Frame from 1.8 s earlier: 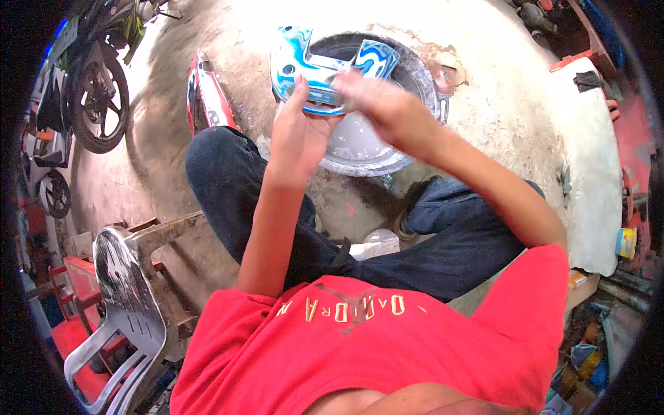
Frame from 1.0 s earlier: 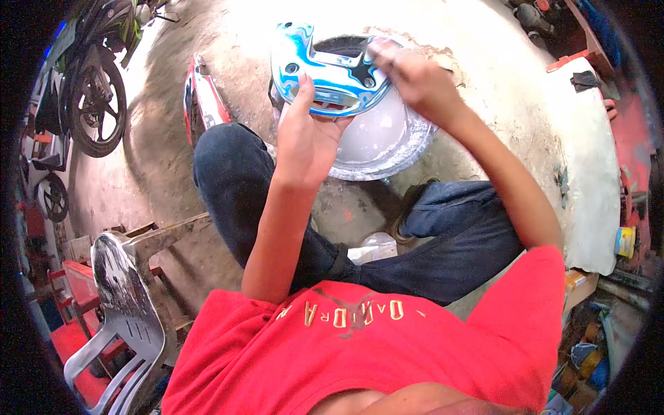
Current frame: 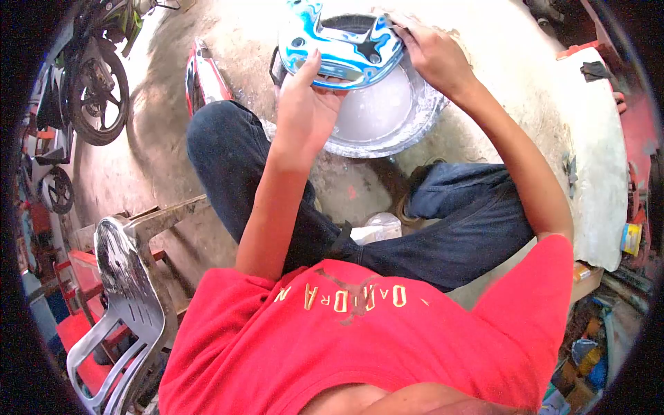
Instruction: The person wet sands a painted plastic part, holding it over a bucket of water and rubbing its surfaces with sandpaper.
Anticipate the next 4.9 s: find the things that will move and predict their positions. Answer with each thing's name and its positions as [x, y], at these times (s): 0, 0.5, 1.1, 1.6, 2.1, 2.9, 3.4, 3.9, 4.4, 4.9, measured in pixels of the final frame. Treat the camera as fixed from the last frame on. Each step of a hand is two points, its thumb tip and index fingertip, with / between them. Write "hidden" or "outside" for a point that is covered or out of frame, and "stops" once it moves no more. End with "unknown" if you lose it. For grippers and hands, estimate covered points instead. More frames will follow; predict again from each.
blue and white swirl-painted plastic part: [339, 52] [330, 53] [338, 58] [330, 55] [327, 53] [371, 90] [368, 91] [371, 93] [362, 84] [327, 59]
small piece of sandpaper: [388, 19] [377, 30] [360, 47] [352, 34] hidden hidden hidden [371, 5] [336, 51] [309, 82]
left hand: [312, 52]/[325, 41] [308, 56]/[322, 45] [308, 56]/[324, 46] [298, 57]/[314, 42] [294, 53]/[310, 40] [364, 77]/[365, 70] [359, 88]/[365, 80] [361, 97]/[367, 89] [317, 58]/[351, 62] [283, 57]/[312, 51]
right hand: [403, 36]/[393, 24] [362, 86]/[340, 66] [383, 60]/[361, 37] [376, 64]/[354, 39] [397, 44]/[381, 24] [364, 49]/[339, 28] [366, 76]/[328, 54] [386, 43]/[359, 15] [369, 71]/[342, 49] [348, 106]/[318, 82]

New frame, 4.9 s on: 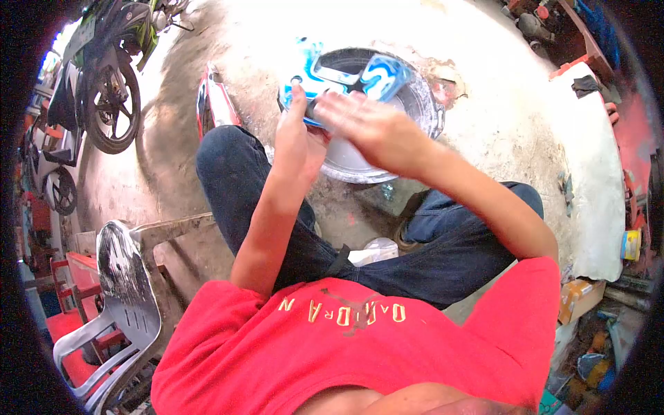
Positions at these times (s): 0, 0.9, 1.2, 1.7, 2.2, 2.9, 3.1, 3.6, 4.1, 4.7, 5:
blue and white swirl-painted plastic part: [331, 88] [322, 68] [338, 66] [343, 68] [346, 70] [332, 68] [331, 68] [334, 70] [340, 68] stops
small piece of sandpaper: [315, 107] [361, 62] [383, 47] [351, 84] [387, 43] [391, 45] [335, 95] [391, 46] [336, 97] [384, 49] [396, 35]
left hand: [293, 84]/[318, 80] [295, 64]/[309, 56] [310, 64]/[323, 57] [314, 66]/[329, 60] [316, 67]/[328, 62] [302, 67]/[315, 59] [303, 68]/[314, 58] [304, 68]/[318, 60] [310, 65]/[324, 57] stops
right hand: [348, 129]/[322, 107] [379, 84]/[366, 61] [398, 68]/[386, 48] [386, 96]/[360, 82] [397, 65]/[386, 49] [403, 60]/[390, 44] [369, 99]/[349, 85] [404, 68]/[390, 51] [367, 115]/[344, 100] [402, 66]/[391, 51] [408, 60]/[394, 41]

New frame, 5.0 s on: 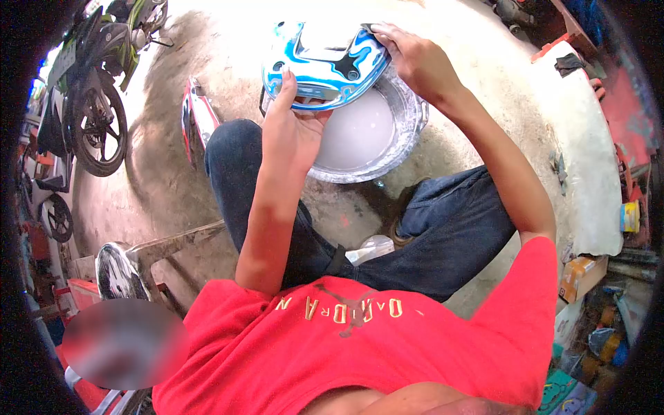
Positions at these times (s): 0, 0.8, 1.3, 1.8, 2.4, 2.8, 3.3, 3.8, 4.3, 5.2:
blue and white swirl-painted plastic part: [319, 73] [313, 75] [323, 80] [314, 69] [310, 69] [299, 70] [302, 69] [317, 72] [316, 77] [318, 82]
small piece of sandpaper: [369, 30] [333, 61] [376, 42] [312, 92] [319, 94] [316, 93] [333, 74] [351, 57] [379, 28] [343, 68]
left hand: [285, 71]/[302, 62] [305, 80]/[315, 66] [308, 78]/[319, 67] [298, 77]/[314, 67] [295, 74]/[309, 62] [284, 74]/[276, 56] [285, 72]/[282, 55] [296, 71]/[304, 60] [287, 72]/[302, 61] [287, 72]/[307, 60]
right hand: [383, 54]/[367, 36] [358, 81]/[340, 64] [392, 59]/[377, 46] [350, 106]/[322, 88] [353, 112]/[327, 98] [354, 98]/[331, 85] [378, 59]/[364, 36] [372, 71]/[352, 55] [395, 55]/[381, 33] [369, 83]/[346, 64]

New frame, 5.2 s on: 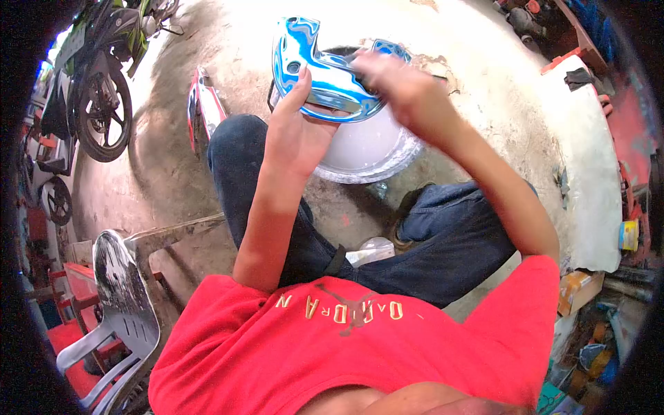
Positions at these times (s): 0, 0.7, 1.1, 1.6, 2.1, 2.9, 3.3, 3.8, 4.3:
blue and white swirl-painted plastic part: [332, 81] [325, 75] [325, 73] [323, 69] [331, 72] [331, 67] [336, 74] [326, 72] [330, 82]
small piece of sandpaper: [358, 68] [378, 41] [373, 46] [334, 76] [358, 56] [346, 64] [381, 43] [317, 99] [377, 40]
left hand: [301, 69]/[322, 57] [286, 68]/[313, 51] [287, 67]/[313, 50] [296, 68]/[337, 57] [300, 66]/[340, 55] [297, 66]/[339, 53] [299, 71]/[339, 61] [285, 80]/[331, 67] [284, 78]/[325, 63]
right hand: [383, 85]/[361, 65] [400, 57]/[380, 35] [397, 66]/[376, 45] [374, 84]/[346, 66] [387, 78]/[362, 55] [382, 84]/[354, 65] [405, 63]/[385, 40] [362, 120]/[327, 102] [399, 65]/[377, 42]

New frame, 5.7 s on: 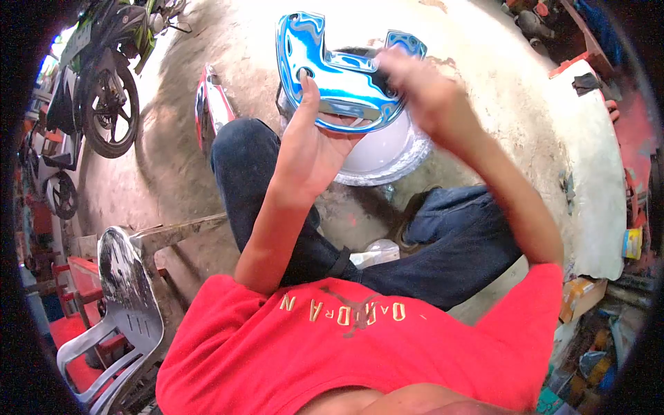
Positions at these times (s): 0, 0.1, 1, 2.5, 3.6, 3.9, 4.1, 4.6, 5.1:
blue and white swirl-painted plastic part: [343, 85] [341, 77] [354, 91] [344, 158] [363, 164] [362, 163] [366, 161] [362, 156] [354, 150]
small piece of sandpaper: [381, 64] [340, 104] [389, 55] hidden hidden hidden [376, 98] [368, 98] [336, 131]
left hand: [301, 76]/[344, 65] [298, 80]/[344, 68] [321, 77]/[347, 70] [338, 167]/[348, 152] [350, 170]/[360, 157] [350, 168]/[359, 155] [353, 171]/[364, 157] [350, 169]/[360, 152] [346, 168]/[354, 145]
right hand: [408, 86]/[383, 62] [387, 109]/[351, 93] [415, 76]/[395, 52] [354, 141]/[330, 125] [386, 131]/[368, 108] [371, 154]/[356, 132] [392, 119]/[378, 98] [386, 120]/[373, 99] [369, 144]/[347, 125]

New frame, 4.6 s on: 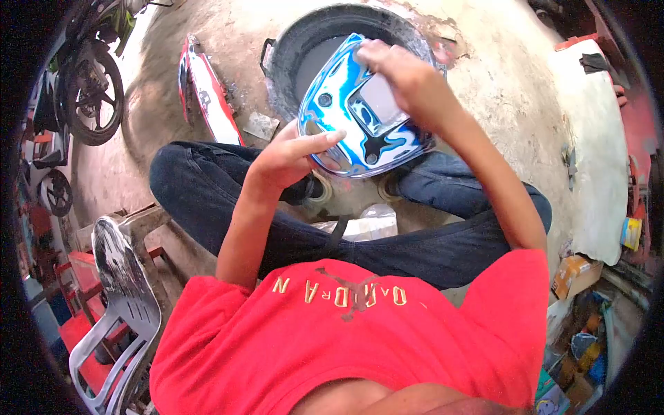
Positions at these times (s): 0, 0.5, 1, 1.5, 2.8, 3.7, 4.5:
blue and white swirl-painted plastic part: [353, 119] [342, 112] [333, 97] [325, 103] [311, 98] stops
small piece of sandpaper: [359, 54] [321, 92] [316, 118] [339, 101] [342, 95] [373, 49] [317, 126]
left hand: [339, 135]/[351, 115] [334, 133]/[344, 106] [341, 128]/[348, 106] [326, 136]/[336, 99] [301, 127]/[315, 100] [307, 130]/[318, 100] [307, 127]/[320, 100]
right hand: [380, 78]/[365, 55] [360, 105]/[334, 85] [354, 136]/[327, 115] [363, 126]/[340, 102] [371, 112]/[345, 94] [393, 69]/[373, 46] [352, 140]/[323, 130]

